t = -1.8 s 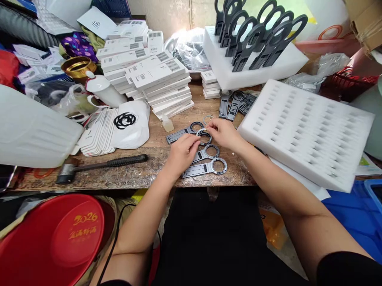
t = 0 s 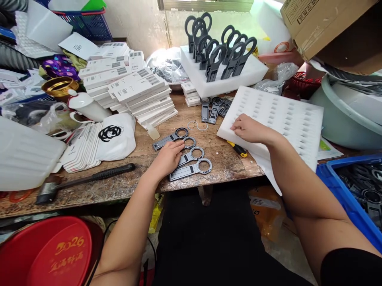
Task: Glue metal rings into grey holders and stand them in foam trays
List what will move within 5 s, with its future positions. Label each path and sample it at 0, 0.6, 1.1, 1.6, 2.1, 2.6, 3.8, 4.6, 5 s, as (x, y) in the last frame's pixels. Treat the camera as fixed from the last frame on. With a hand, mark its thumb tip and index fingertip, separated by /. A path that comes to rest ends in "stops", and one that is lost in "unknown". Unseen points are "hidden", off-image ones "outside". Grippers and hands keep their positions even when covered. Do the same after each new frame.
grey ring holder: (171, 138) (171, 138) (171, 138) (171, 138) (176, 134) (174, 136) (175, 136) (154, 98) (142, 77)
thin metal ring: hidden hidden (194, 151) (181, 126) (180, 129) (181, 133) (179, 133) hidden hidden
left hand: (181, 152)/(188, 147) (182, 151)/(186, 146) (197, 147)/(195, 158) (175, 128)/(174, 134) (175, 137)/(180, 137) (176, 137)/(180, 138) (173, 140)/(178, 139) unknown
right hand: (236, 130)/(231, 135) (250, 134)/(250, 136) (198, 147)/(199, 149) (184, 124)/(181, 122) (185, 127)/(180, 126) (191, 134)/(187, 132) (197, 138)/(183, 132) (207, 144)/(202, 140) (202, 142)/(197, 140)

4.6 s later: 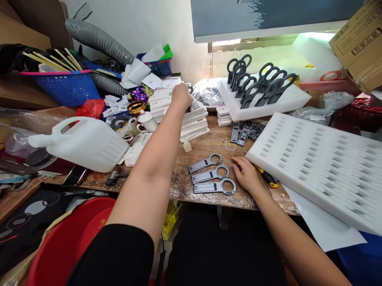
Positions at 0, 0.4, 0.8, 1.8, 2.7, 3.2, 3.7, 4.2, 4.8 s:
grey ring holder: (194, 118) (189, 104) stops
grey ring holder: (205, 163) (205, 163) (206, 156) (176, 107) stops
grey ring holder: (210, 175) (210, 175) (210, 175) (213, 173) (206, 174) (172, 153) (171, 151) (200, 148) (209, 135)
grey ring holder: (214, 188) (214, 188) (214, 188) (214, 188) (220, 182) (224, 178) (213, 125) stops
right hand: (234, 165)/(229, 159) (229, 162)/(224, 159) (220, 147)/(218, 143) (227, 173)/(224, 173) (223, 192)/(211, 186) (218, 193)/(218, 186) (214, 134)/(212, 132) (201, 159)/(201, 154) (202, 133)/(202, 134)

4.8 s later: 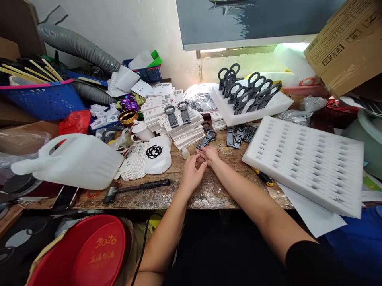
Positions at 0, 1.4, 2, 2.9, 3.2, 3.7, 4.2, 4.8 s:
white slotted foam tray: (304, 163) (308, 156) (317, 157) (376, 148) outside (327, 153) stops
grey ring holder: hidden hidden hidden (264, 149) (269, 148) (263, 154) (286, 164) (216, 184)
grey ring holder: hidden hidden hidden hidden hidden (284, 164) (316, 179) (252, 186)
grey ring holder: hidden hidden hidden hidden hidden (255, 142) (249, 148) (248, 152)
left hand: (204, 162)/(202, 155) (256, 158)/(250, 152) (249, 148)/(247, 142) (261, 151)/(269, 145) (261, 150)/(271, 145) (254, 162)/(259, 147) (258, 166)/(261, 160) (224, 190)/(222, 188)
right hand: (200, 139)/(199, 140) (353, 180)/(355, 180) (362, 180)/(355, 172) unknown

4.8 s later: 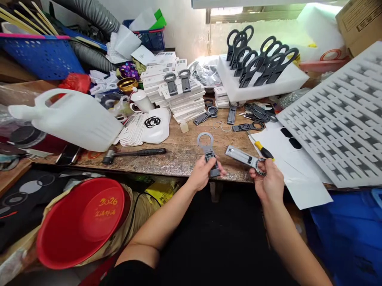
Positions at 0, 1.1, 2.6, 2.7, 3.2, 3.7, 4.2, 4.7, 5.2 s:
grey ring holder: (209, 153) (225, 166) (211, 159) (214, 158) (200, 150) (210, 161) (203, 156) (210, 155) (205, 158)
grey ring holder: (246, 160) (235, 158) (241, 159) stops
left hand: (216, 157)/(216, 158) (216, 170)/(211, 174) (211, 160)/(216, 164) (210, 159)/(215, 163) (204, 156)/(210, 154) (212, 163)/(216, 166) (206, 152)/(209, 156) (208, 155)/(213, 159) (209, 168)/(209, 165)
right hand: (269, 158)/(261, 161) (237, 158)/(236, 154) (206, 171)/(209, 165) (208, 172)/(211, 168) (214, 175)/(207, 174) (210, 175)/(210, 169) (208, 184)/(206, 186) (210, 175)/(207, 176) (212, 163)/(213, 163)

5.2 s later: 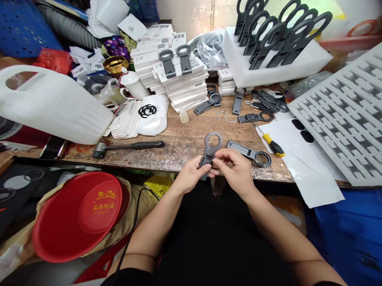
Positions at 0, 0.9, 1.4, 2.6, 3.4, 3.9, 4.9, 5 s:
yellow and black screwdriver: (270, 141) (270, 141) (270, 141) (265, 155) (243, 172) (250, 164) (290, 142) (290, 142)
grey ring holder: (209, 153) (182, 140) stops
grey ring holder: (249, 153) (221, 159) (204, 164) (200, 159) (200, 154) (198, 149) (230, 162) (230, 162)
left hand: (214, 164)/(213, 160) (220, 159)/(217, 154) (213, 151)/(208, 148) (214, 150)/(205, 148) (208, 154)/(202, 153) (206, 148)/(199, 145) (222, 165)/(215, 161) (222, 162)/(214, 159)
right hand: (217, 158)/(217, 158) (230, 161)/(226, 149) (212, 195)/(211, 183) (272, 163)/(264, 151) (244, 180)/(239, 165) (251, 169)/(247, 157) (245, 156)/(241, 157) (243, 161)/(238, 158)

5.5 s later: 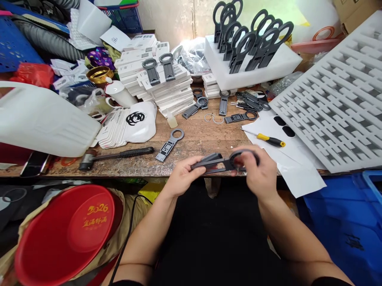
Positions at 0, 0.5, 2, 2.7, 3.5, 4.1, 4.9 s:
grey ring holder: (222, 163) (214, 150) (207, 151) (186, 149) (181, 151) stops
grey ring holder: (241, 118) (241, 118) (241, 118) (234, 117) (214, 150) (225, 161) (228, 163)
left hand: (208, 167)/(210, 160) (215, 161)/(215, 157) (204, 150)/(205, 155) (181, 158)/(181, 145) (210, 160)/(208, 157) (212, 167)/(207, 165) (210, 161)/(209, 155)
right hand: (235, 154)/(228, 156) (232, 144)/(224, 146) (207, 170)/(197, 167) (236, 117)/(231, 112) (225, 153)/(218, 137) (230, 151)/(229, 141) (238, 156)/(233, 154)

